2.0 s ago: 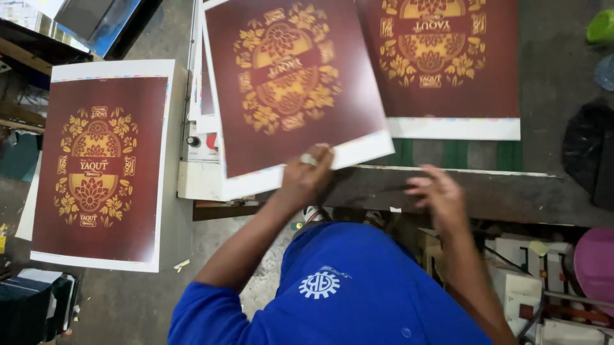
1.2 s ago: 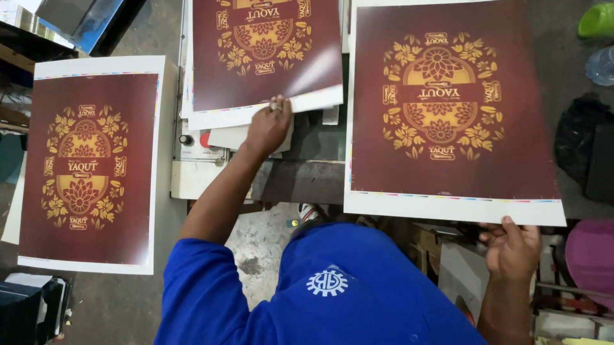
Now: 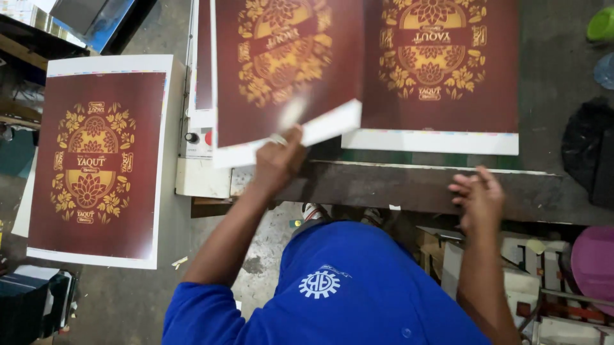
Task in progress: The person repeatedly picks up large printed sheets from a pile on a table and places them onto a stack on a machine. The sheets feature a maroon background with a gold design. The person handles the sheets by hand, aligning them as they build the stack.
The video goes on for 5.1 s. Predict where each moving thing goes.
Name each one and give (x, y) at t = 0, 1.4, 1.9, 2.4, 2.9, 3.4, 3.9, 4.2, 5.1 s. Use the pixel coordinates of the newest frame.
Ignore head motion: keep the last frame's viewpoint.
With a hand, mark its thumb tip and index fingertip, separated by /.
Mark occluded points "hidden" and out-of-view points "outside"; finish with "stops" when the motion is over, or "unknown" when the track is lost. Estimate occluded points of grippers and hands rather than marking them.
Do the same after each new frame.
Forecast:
maroon and gold printed sheet: (285, 67) (454, 117) (436, 75) (467, 49) hidden hidden hidden hidden hidden
maroon and gold printed sheet: (201, 62) (260, 43) (265, 60) (344, 87) (446, 108) (447, 117) (438, 92) (434, 61) hidden
maroon and gold printed sheet: hidden (330, 87) (330, 87) (330, 87) (267, 49) (251, 45) (266, 61) (279, 74) (443, 107)
maroon and gold printed sheet: hidden hidden hidden hidden hidden (327, 79) (327, 79) (327, 79) (265, 49)
left hand: (297, 144)/(299, 128) (265, 87)/(263, 82) (279, 127)/(279, 116) (369, 190)/(367, 163) (288, 114)/(289, 98) (259, 79)/(258, 74) (277, 126)/(277, 117) (306, 154)/(308, 143) (286, 112)/(287, 96)
right hand: (473, 177)/(478, 167) (508, 222)/(515, 211) (484, 162)/(482, 160) (399, 176)/(396, 167) (503, 214)/(507, 206) (500, 222)/(501, 220) (483, 185)/(487, 177) (463, 179)/(469, 170) (506, 218)/(507, 210)

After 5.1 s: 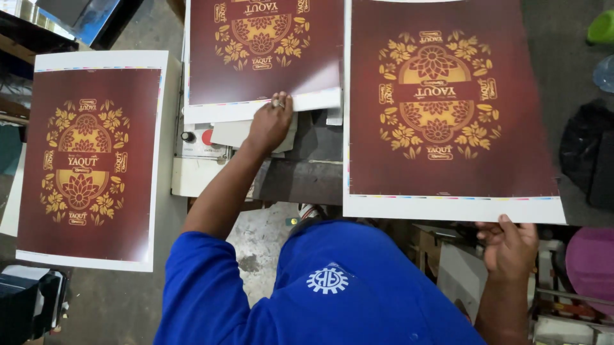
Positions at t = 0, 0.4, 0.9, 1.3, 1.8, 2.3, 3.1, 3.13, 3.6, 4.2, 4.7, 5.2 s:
maroon and gold printed sheet: (443, 105) (449, 112) (439, 91) (435, 56) (435, 56) (435, 56) hidden hidden hidden hidden hidden hidden
maroon and gold printed sheet: (264, 46) (262, 44) (257, 54) (285, 73) (385, 77) (438, 112) (433, 91) (432, 89) (439, 64) (439, 64) hidden hidden
maroon and gold printed sheet: hidden (326, 70) (326, 70) (326, 70) (326, 70) (247, 39) (266, 93) (266, 95) (315, 131) (445, 127) (428, 135) (511, 86)
maroon and gold printed sheet: hidden hidden hidden hidden hidden (325, 84) (325, 84) (325, 84) (325, 84) (265, 40) (229, 60) (259, 112)
left hand: (283, 110)/(285, 94) (272, 88)/(275, 90) (269, 109)/(268, 101) (317, 155)/(319, 140) (314, 121)/(309, 103) (264, 82)/(265, 84) (273, 147)/(276, 137) (277, 153)/(280, 141) (366, 200)/(370, 185) (297, 85)/(297, 81) (241, 96)/(242, 80) (275, 176)/(279, 161)
right hand: (503, 216)/(504, 208) (504, 222)/(504, 214) (484, 191)/(487, 184) (439, 177)/(444, 166) (453, 177)/(456, 168) (499, 218)/(503, 210) (491, 182)/(487, 179) (492, 183)/(485, 182) (398, 180)/(395, 170) (523, 238)/(529, 226) (503, 225)/(512, 214) (490, 188)/(478, 192)

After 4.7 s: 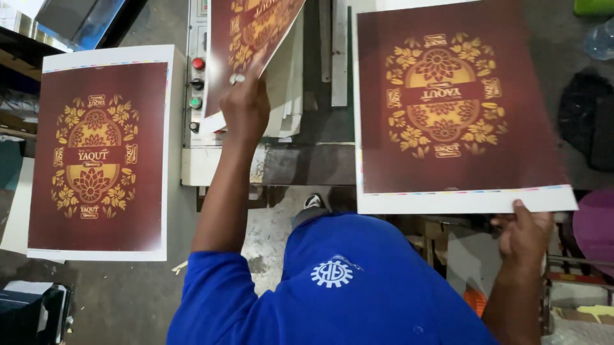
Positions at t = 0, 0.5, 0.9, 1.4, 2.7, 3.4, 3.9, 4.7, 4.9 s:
maroon and gold printed sheet: (449, 105) (533, 49) (533, 49) (533, 49) (533, 49) hidden hidden hidden hidden
maroon and gold printed sheet: (249, 40) (288, 85) (386, 125) (487, 120) outside outside outside hidden hidden
wrinkled glossy maroon printed sheet: hidden hidden hidden hidden hidden hidden hidden (500, 96) (467, 89)
black control knob: (194, 127) (194, 127) (194, 127) (194, 127) hidden hidden hidden (233, 130) (214, 148)
left hand: (259, 79)/(261, 62) (298, 154)/(303, 137) (420, 212)/(422, 188) (310, 134)/(305, 123) (366, 175)/(367, 165) (411, 165)/(412, 156) (378, 152)/(377, 141) (233, 130)/(222, 130) (220, 142)/(197, 148)
right hand: (517, 201)/(525, 190) (501, 166)/(488, 171) (437, 183)/(438, 169) (522, 213)/(531, 201) outside unknown

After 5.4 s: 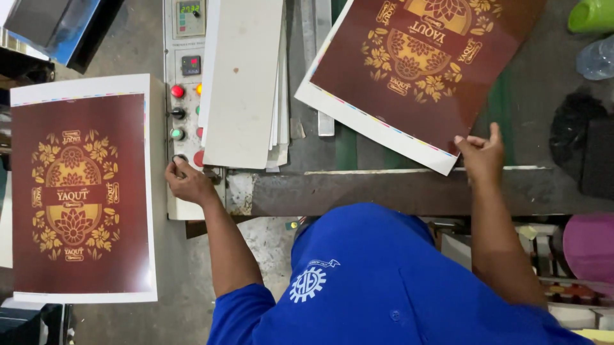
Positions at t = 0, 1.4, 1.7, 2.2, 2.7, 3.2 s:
wrinkled glossy maroon printed sheet: (422, 58) (318, 83) outside outside outside outside
black control knob: (179, 161) (178, 161) (175, 164) (175, 171) stops
left hand: (176, 158)/(174, 161) (175, 160)/(166, 165) (174, 162)/(164, 167) (181, 166)/(161, 166) (176, 168)/(157, 172) (176, 166)/(156, 171)
right hand: (458, 137)/(494, 124) (416, 43)/(425, 26) outside outside outside outside

